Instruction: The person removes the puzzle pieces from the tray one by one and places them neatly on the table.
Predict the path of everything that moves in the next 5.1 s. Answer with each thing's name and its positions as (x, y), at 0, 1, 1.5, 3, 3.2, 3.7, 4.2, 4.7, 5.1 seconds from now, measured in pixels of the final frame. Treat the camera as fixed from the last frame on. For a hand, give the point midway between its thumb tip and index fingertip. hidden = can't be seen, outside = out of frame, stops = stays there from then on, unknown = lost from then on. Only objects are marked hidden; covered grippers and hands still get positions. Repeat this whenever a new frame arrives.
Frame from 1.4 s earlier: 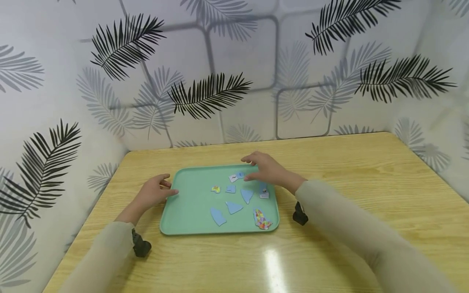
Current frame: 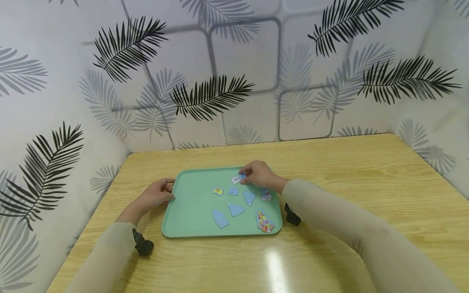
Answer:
short white and blue puzzle piece: (239, 178) (240, 176) (250, 166) (294, 149) stops
right hand: (241, 175) (243, 173) (252, 164) (293, 149) (293, 149) (293, 150) (293, 150) (291, 149) (275, 155)

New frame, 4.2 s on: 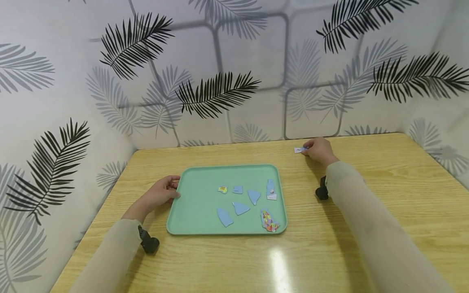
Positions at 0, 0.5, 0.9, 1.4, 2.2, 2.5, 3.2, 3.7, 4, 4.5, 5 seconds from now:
right hand: (299, 149) (297, 148) (281, 154) (270, 170) (269, 182) (269, 184) (269, 185) (269, 186) (269, 186) (269, 184) (271, 175)

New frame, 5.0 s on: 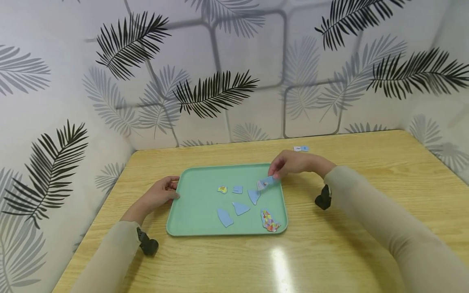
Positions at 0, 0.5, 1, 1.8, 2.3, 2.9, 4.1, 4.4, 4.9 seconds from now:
long blue and white puzzle piece: (266, 183) (276, 173) (293, 164) (305, 159) (304, 155) stops
right hand: (271, 175) (280, 168) (296, 162) (308, 155) stops

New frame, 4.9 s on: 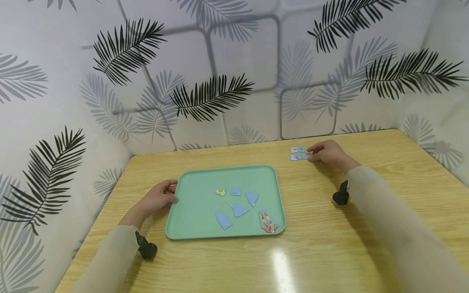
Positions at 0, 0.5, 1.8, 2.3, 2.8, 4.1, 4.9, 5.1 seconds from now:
triangular blue puzzle piece: (252, 198) (252, 198) (252, 198) (252, 198) (253, 197) (268, 177) (295, 166) (300, 164)
right hand: (303, 154) (291, 156) (252, 191) (251, 192) (252, 192) (268, 175) (295, 164) (298, 163)

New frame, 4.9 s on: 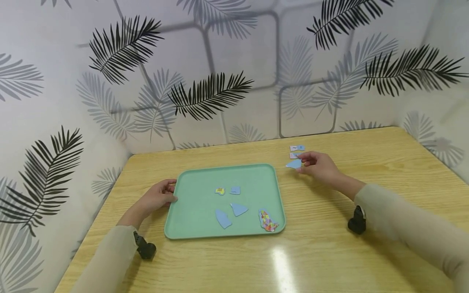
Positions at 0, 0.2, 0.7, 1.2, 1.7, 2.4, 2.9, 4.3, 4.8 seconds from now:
right hand: (294, 163) (298, 162) (300, 162) (299, 162) (299, 162) (299, 161) (299, 160) (248, 176) (238, 183)

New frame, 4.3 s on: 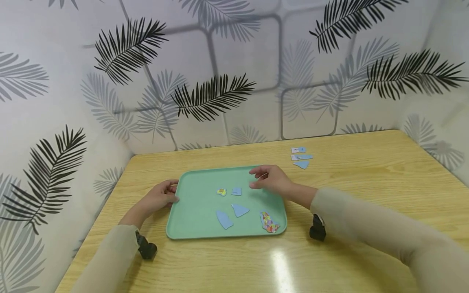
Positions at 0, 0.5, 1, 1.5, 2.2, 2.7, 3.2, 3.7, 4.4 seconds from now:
small squarish blue puzzle piece: (237, 191) (237, 191) (237, 191) (237, 191) (239, 190) (250, 185) (268, 178) (290, 174) (305, 172)
right hand: (250, 177) (240, 184) (237, 186) (236, 188) (238, 187) (248, 182) (266, 176) (286, 172) (300, 171)

